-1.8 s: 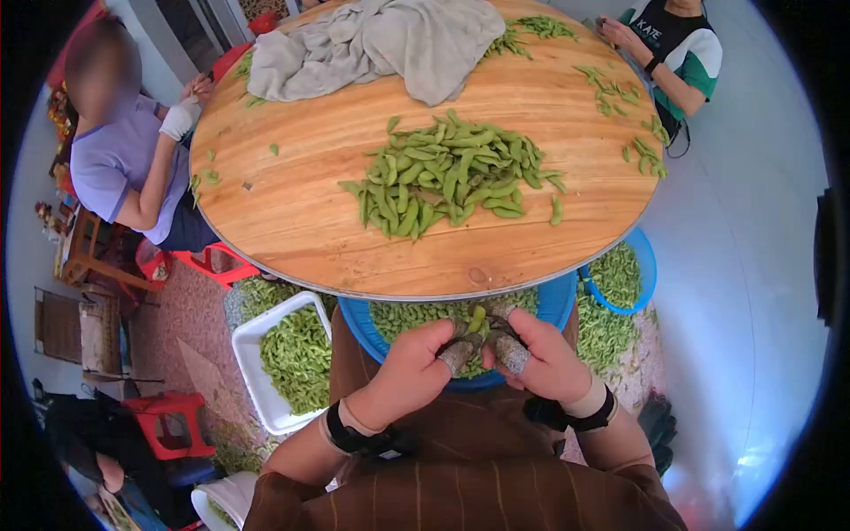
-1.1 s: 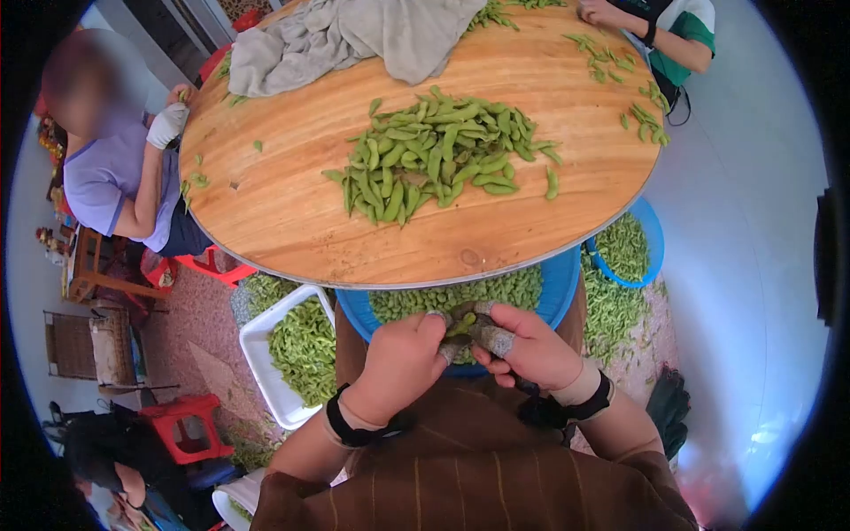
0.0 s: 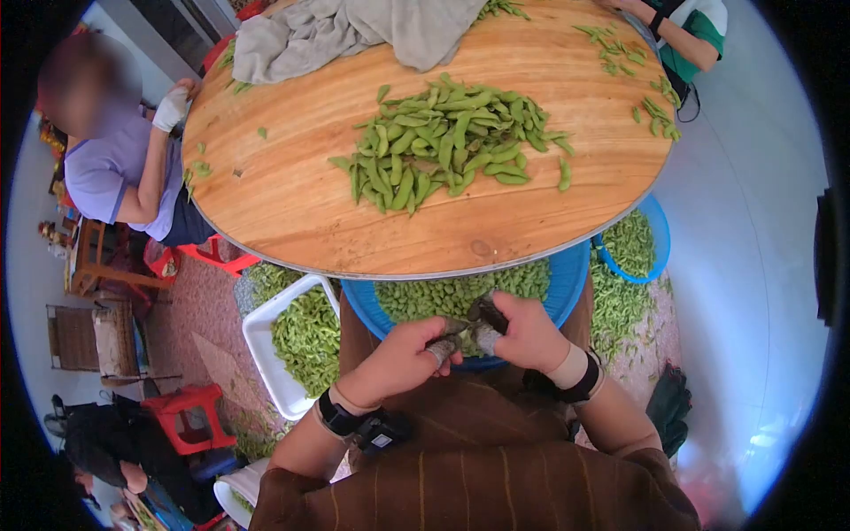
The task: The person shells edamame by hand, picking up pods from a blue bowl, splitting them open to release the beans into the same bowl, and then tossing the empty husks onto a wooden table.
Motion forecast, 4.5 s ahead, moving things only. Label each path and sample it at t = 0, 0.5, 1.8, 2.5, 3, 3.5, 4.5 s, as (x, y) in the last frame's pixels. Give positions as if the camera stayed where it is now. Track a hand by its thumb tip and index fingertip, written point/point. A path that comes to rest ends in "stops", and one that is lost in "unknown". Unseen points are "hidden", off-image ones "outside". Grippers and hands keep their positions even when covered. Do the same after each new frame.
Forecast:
green edamame pod: (467, 332) (433, 328) hidden hidden hidden hidden hidden
green edamame pod: (564, 175) (564, 175) (564, 175) (564, 175) (567, 174) (501, 306) (488, 304)
small black shelling tool: (491, 315) (490, 306) (464, 315) (445, 274) (581, 170) (536, 308) (528, 328)
left hand: (450, 349)/(460, 352) (425, 337)/(429, 339) (554, 413)/(581, 387) (548, 432)/(583, 404) (494, 376)/(529, 343) (465, 318)/(475, 280) (472, 320)/(477, 316)
right hand: (481, 339)/(490, 318) (491, 321)/(496, 303) (441, 290)/(440, 310) (449, 287)/(443, 265) (572, 189)/(588, 184) (525, 321)/(538, 298) (512, 310)/(491, 303)

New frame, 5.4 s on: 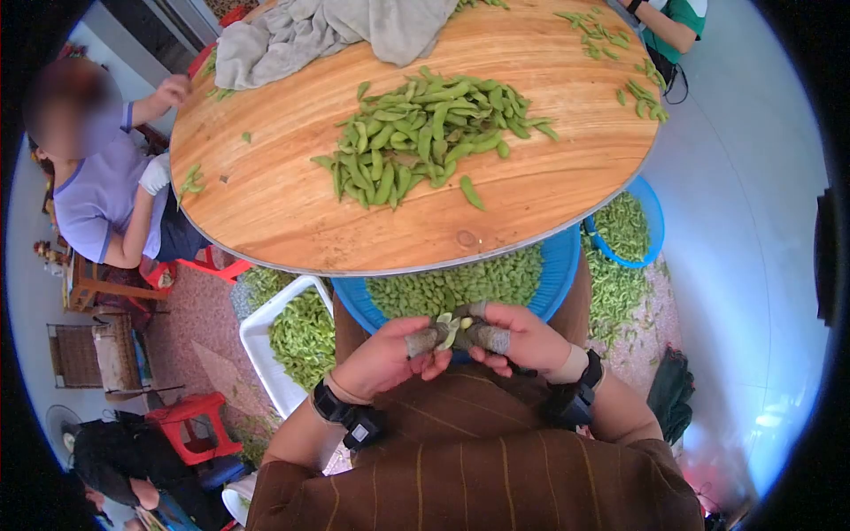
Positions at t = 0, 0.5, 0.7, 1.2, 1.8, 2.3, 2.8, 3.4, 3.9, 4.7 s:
small black shelling tool: (493, 317) (482, 316) (485, 322) (469, 325) (468, 343) (445, 309) (488, 301) (506, 294) (498, 298) (486, 322)
left hand: (435, 333)/(447, 345) (438, 335)/(452, 308) (447, 351)/(459, 304) (444, 355)/(454, 321) (436, 371)/(454, 327) (299, 361)/(293, 339) (371, 318)/(373, 309) (379, 314)/(376, 304) (375, 336)/(377, 314) (444, 331)/(447, 324)
right hand: (477, 337)/(461, 336) (482, 329)/(491, 317) (479, 349)/(475, 333) (461, 350)/(462, 329) (460, 365)/(462, 348) (462, 320)/(454, 309) (482, 314)/(492, 304) (494, 308)/(504, 302) (481, 304)/(486, 313) (486, 338)/(466, 318)

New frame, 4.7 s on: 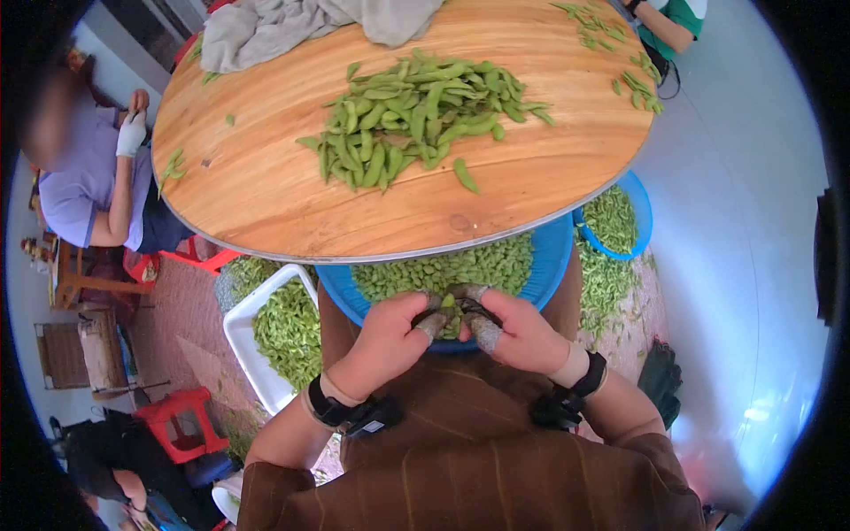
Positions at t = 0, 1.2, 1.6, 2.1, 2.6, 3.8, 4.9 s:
green edamame pod: (448, 304) (454, 316) (443, 326) (429, 322) hidden hidden hidden
green edamame pod: (465, 175) (465, 175) (465, 175) (465, 175) (462, 169) (468, 302) (461, 312)
small black shelling tool: (479, 311) (482, 310) (481, 307) (492, 307) (480, 179) (522, 337) (477, 296)
left hand: (436, 320)/(439, 313) (444, 332)/(450, 337) (430, 335)/(429, 333) (416, 342)/(426, 347) (370, 314)/(365, 301) (460, 326)/(453, 329) (447, 326)/(453, 326)
right hand: (480, 327)/(459, 307) (471, 323)/(472, 299) (478, 318)/(485, 299) (475, 329)/(474, 311) (484, 200)/(487, 174) (498, 310)/(472, 310) (480, 316)/(484, 289)

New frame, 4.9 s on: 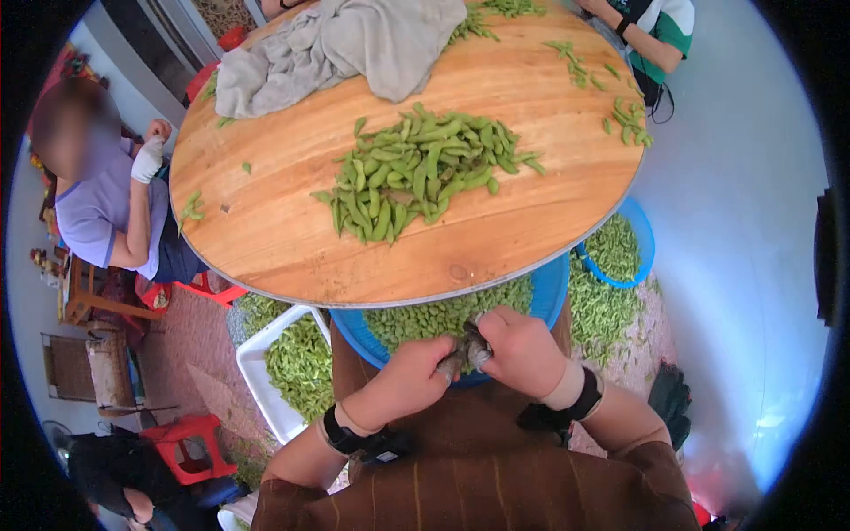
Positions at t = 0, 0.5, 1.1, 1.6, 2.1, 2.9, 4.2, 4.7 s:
green edamame pod: hidden hidden hidden hidden (464, 329) (461, 327) (445, 334) hidden
small black shelling tool: (475, 336) (488, 340) (522, 206) (527, 201) (494, 327) (493, 331) (471, 321) (488, 253)
left hand: (449, 363)/(454, 362) (460, 383)/(459, 376) (324, 363)/(308, 359) (390, 362)/(383, 349) (442, 327)/(451, 319) (444, 347)/(450, 341) (426, 333)/(440, 342) (327, 361)/(315, 359)
right hand: (478, 354)/(482, 329) (471, 360)/(481, 358) (504, 223)/(525, 214) (513, 220)/(528, 205) (483, 339)/(474, 316) (485, 347)/(470, 348) (455, 344)/(463, 325) (478, 277)/(481, 252)

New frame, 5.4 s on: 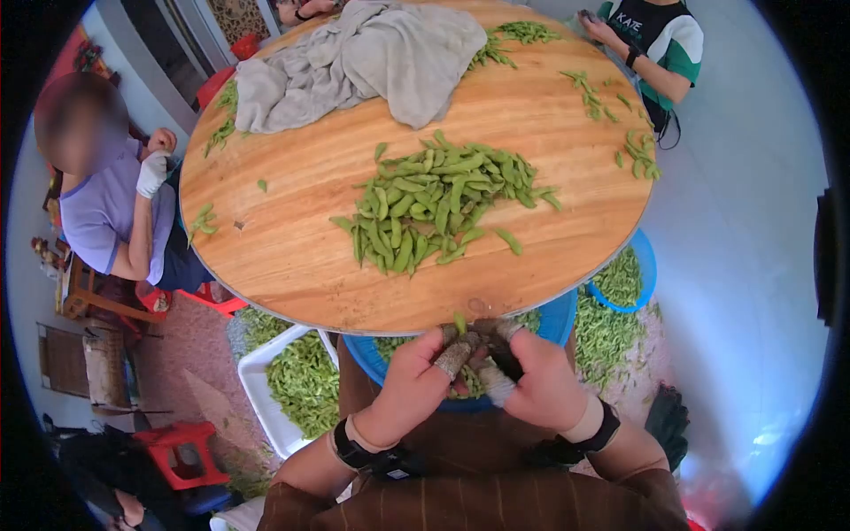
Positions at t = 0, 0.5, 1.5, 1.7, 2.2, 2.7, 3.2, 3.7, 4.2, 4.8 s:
green edamame pod: (460, 324) (470, 345) (482, 363) (476, 376) (469, 365) (469, 347) hidden hidden hidden hidden
green edamame pod: (509, 240) (509, 240) (509, 240) (509, 240) (509, 240) (509, 240) (502, 233) (478, 378) (475, 352) (484, 355)
small black shelling tool: (503, 354) (504, 355) (527, 398) (534, 402) (523, 398) (498, 344) (519, 237) (499, 363) (509, 363) (515, 361)
left hand: (464, 348)/(479, 338) (469, 368)/(477, 363) (476, 382)/(461, 378) (478, 395)/(459, 386) (463, 381)/(466, 390) (456, 368)/(464, 358) (380, 368)/(380, 349) (443, 407)/(446, 377) (459, 377)/(475, 364) (470, 373)/(474, 356)
right hand: (487, 374)/(504, 349) (493, 375)/(489, 352) (501, 375)/(487, 375) (503, 378)/(490, 382) (495, 371)/(480, 372) (485, 356)/(499, 343) (525, 255)/(529, 240) (488, 385)/(489, 359) (506, 381)/(485, 353) (506, 374)/(486, 359)

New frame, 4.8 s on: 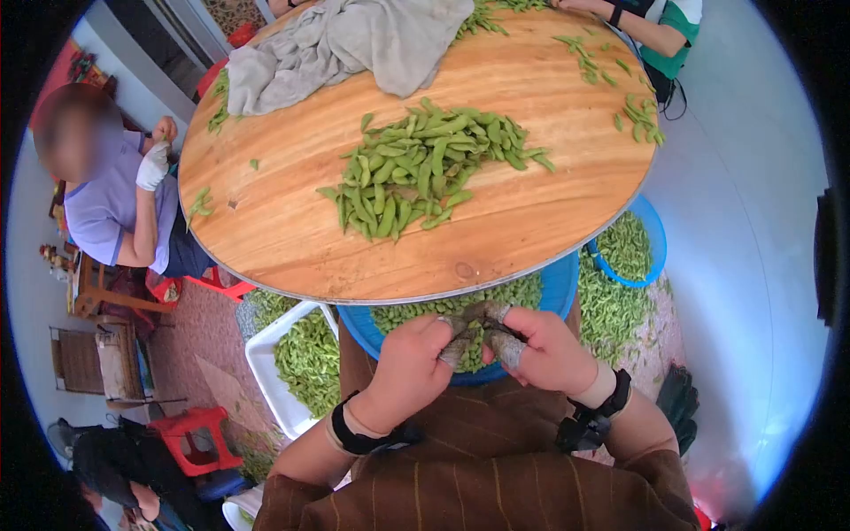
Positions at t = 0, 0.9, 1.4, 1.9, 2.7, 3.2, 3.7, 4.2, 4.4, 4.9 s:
green edamame pod: (474, 325) (463, 341) (470, 337) (483, 357) hidden hidden hidden hidden hidden hidden
green edamame pod: (457, 199) (457, 199) (457, 199) (457, 199) (457, 200) (464, 344) (468, 327) (485, 342) (491, 348) (478, 335)
small black shelling tool: (505, 331) (516, 368) (500, 322) (511, 337) (471, 206) (495, 329) (499, 344) (507, 350) (528, 381) hidden
left hand: (458, 343)/(462, 326) (447, 337)/(458, 350) (449, 355)/(465, 353) (465, 370)/(475, 344) (376, 362)/(385, 345) (453, 366)/(438, 353) (452, 354)/(459, 345) (463, 359)/(461, 347) (479, 366)/(482, 363) (468, 345)/(485, 349)
right hand: (495, 344)/(474, 328) (495, 349)/(482, 351) (502, 348)/(501, 326) (495, 360)/(493, 360) (477, 218)/(480, 203) (488, 354)/(490, 334) (498, 367)/(480, 334) (505, 367)/(484, 345) (515, 368)/(492, 351) (498, 336)/(487, 339)

